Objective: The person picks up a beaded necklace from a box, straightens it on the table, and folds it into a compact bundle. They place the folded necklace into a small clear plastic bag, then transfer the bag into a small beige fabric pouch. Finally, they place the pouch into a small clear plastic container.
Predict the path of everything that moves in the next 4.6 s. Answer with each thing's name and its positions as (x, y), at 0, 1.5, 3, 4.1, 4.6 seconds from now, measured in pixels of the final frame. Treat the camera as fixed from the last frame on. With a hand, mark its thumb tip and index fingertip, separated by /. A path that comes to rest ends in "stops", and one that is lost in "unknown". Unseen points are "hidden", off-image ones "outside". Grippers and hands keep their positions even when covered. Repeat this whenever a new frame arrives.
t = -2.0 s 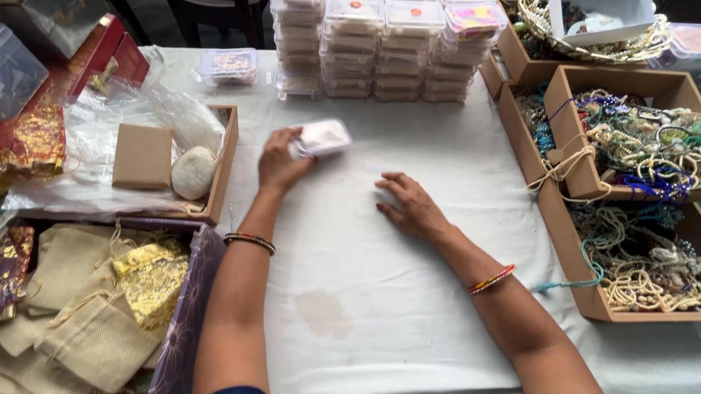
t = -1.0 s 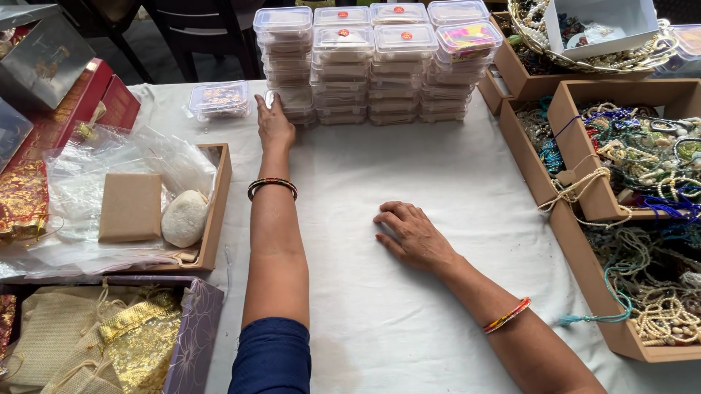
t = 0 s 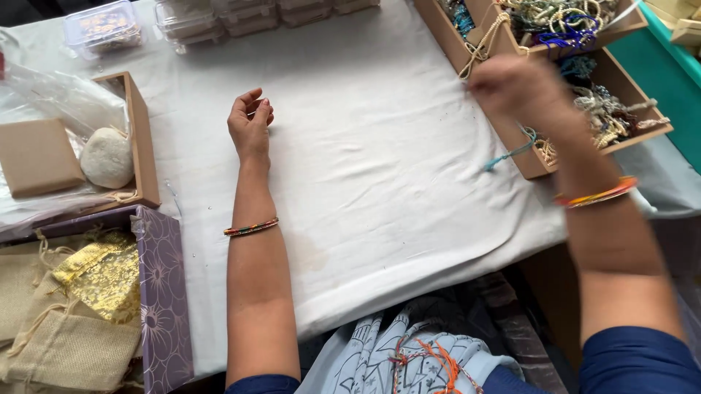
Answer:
brown and white beaded necklace: hidden (374, 61) (291, 104) (292, 119) (288, 127)
left hand: (266, 101)/(262, 90) (238, 87)/(262, 89) (189, 112)/(193, 123) (251, 134)/(241, 117) (241, 126)/(241, 124)
right hand: (471, 89)/(471, 85) outside (380, 51)/(380, 50) (325, 116)/(314, 91) (305, 130)/(300, 120)

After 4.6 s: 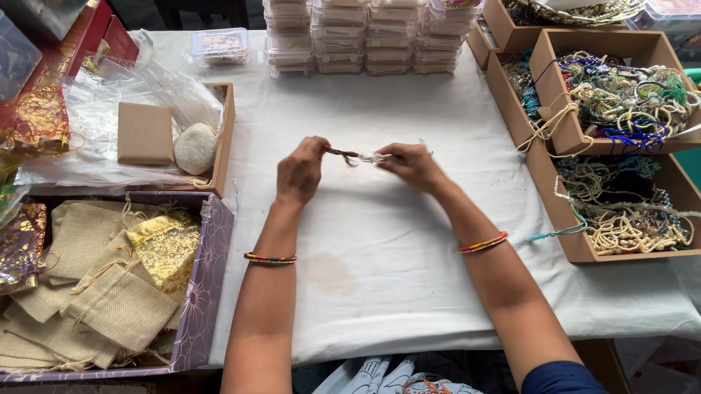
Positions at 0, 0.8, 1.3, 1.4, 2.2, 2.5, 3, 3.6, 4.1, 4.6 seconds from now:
brown and white beaded necklace: (365, 158) (371, 163) (379, 160) (382, 158) (377, 153) (374, 159) (387, 158) (377, 176) (392, 163) (376, 162)
left hand: (327, 147)/(327, 146) (345, 161)/(340, 148) (345, 158)/(341, 157) (344, 158)/(340, 156) (329, 143)/(322, 145) (328, 149)/(323, 152) (361, 171)/(351, 164) (363, 170)/(348, 168) (352, 159)/(330, 168) (346, 167)/(332, 140)
right hand: (379, 164)/(376, 154) (384, 158)/(390, 139) (389, 157)/(397, 160) (407, 143)/(420, 159) (401, 154)/(402, 150) (404, 148)/(407, 152) (423, 128)/(433, 143) (360, 194)/(357, 164) (446, 129)/(455, 140) (389, 161)/(401, 131)

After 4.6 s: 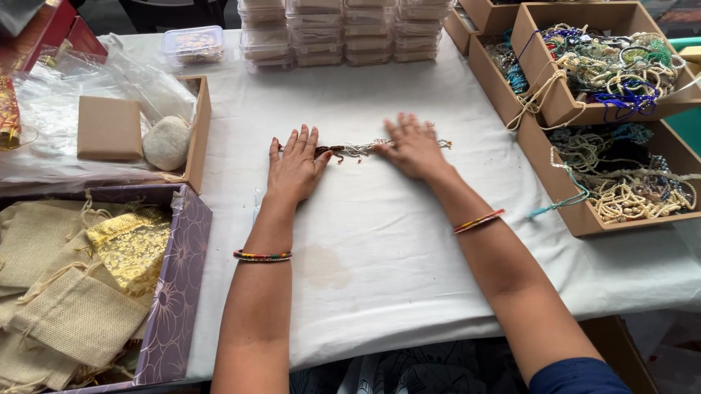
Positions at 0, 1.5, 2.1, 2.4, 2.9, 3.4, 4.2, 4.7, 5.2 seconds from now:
brown and white beaded necklace: (361, 150) (364, 113) (367, 148) (379, 143) (380, 143) (371, 147) (379, 144) (357, 143) (350, 145)
left hand: (331, 156)/(316, 131) (280, 119)/(278, 116) (349, 162)/(333, 133) (352, 166)/(338, 132) (353, 168)/(340, 137) (348, 166)/(339, 131) (334, 135)/(326, 132) (267, 119)/(266, 115) (317, 138)/(309, 141)
right hand: (374, 148)/(384, 119) (453, 106)/(454, 102) (378, 150)/(382, 127) (435, 123)/(437, 96) (424, 128)/(443, 110) (367, 156)/(373, 125) (363, 156)/(359, 143) (445, 103)/(451, 120) (389, 137)/(387, 134)

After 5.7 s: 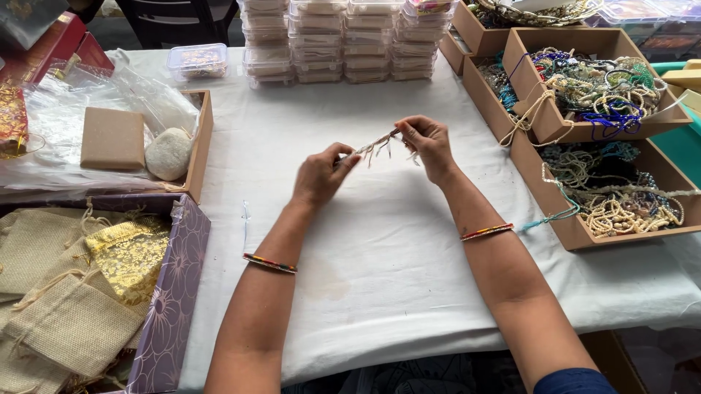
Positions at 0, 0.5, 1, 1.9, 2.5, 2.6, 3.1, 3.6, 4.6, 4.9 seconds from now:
brown and white beaded necklace: (370, 148) (370, 156) (372, 150) (347, 163) (364, 160) (367, 159) (390, 164) (360, 154) (354, 155) (347, 157)
left hand: (361, 163)/(355, 161) (329, 161)/(310, 169) (331, 149)/(309, 159) (343, 172)/(333, 143) (344, 171)/(324, 169) (343, 170)/(322, 169) (345, 169)/(329, 167) (308, 140)/(287, 155) (295, 154)/(287, 159) (275, 146)/(276, 149)
right hand: (398, 126)/(393, 130) (424, 121)/(429, 129) (365, 157)/(363, 150) (365, 162)/(363, 152) (383, 137)/(407, 150) (391, 130)/(411, 147) (345, 178)/(342, 147) (404, 149)/(407, 148) (453, 131)/(448, 121) (422, 151)/(414, 145)

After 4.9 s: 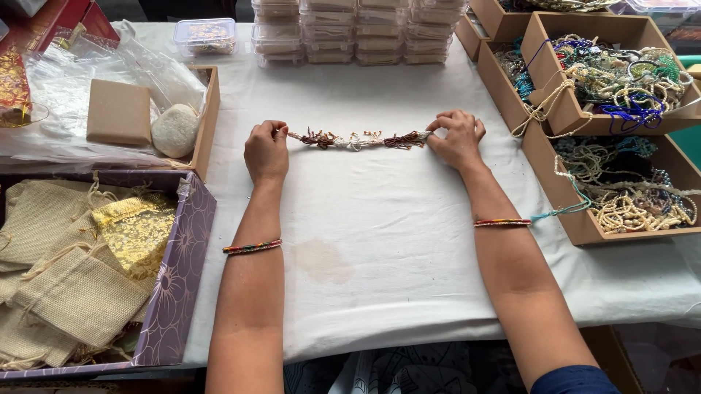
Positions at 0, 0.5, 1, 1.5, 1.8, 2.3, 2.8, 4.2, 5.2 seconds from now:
brown and white beaded necklace: (357, 141) (363, 139) (367, 135) (375, 129) (374, 115) (367, 142) (373, 142) (372, 155) (357, 137)
left hand: (285, 127)/(286, 130) (283, 128)/(283, 133) (285, 125)/(284, 131) (277, 111)/(285, 131) (286, 119)/(293, 112) (355, 162)/(346, 129) (347, 159)/(338, 140) (351, 145)/(336, 144) (346, 128)/(354, 121)
right hand: (434, 139)/(426, 133) (478, 128)/(466, 120) (440, 135)/(440, 131) (475, 97)/(468, 93) (470, 104)/(466, 96) (360, 158)/(362, 126) (420, 125)/(425, 96) (360, 164)/(357, 149) (364, 161)/(374, 155)

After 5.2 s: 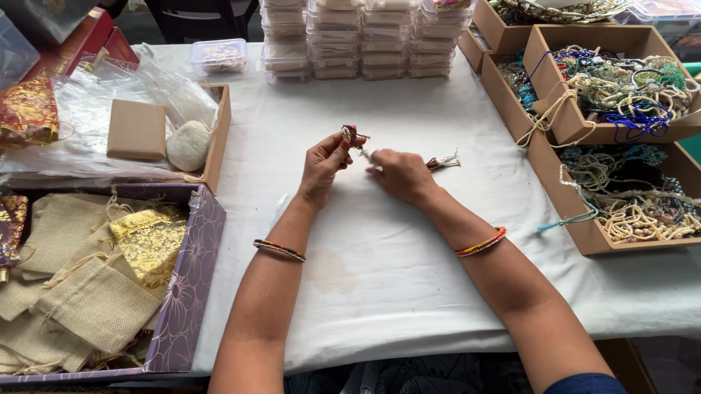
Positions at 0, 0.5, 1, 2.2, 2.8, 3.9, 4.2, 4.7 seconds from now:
brown and white beaded necklace: (359, 148) (361, 164) (362, 148) (359, 163) (362, 160) (362, 157) (362, 156) (353, 148)
left hand: (348, 140)/(357, 133) (356, 146)/(358, 170) (346, 137)/(364, 143) (354, 170)/(359, 167) (349, 162)/(356, 160) (354, 155)/(358, 152) (355, 154)/(364, 143) (344, 148)/(360, 141)
right hand: (367, 171)/(377, 165) (361, 162)/(368, 151) (368, 152)/(376, 146) (359, 176)/(355, 156) (362, 168)/(366, 155) (372, 154)/(368, 146) stops

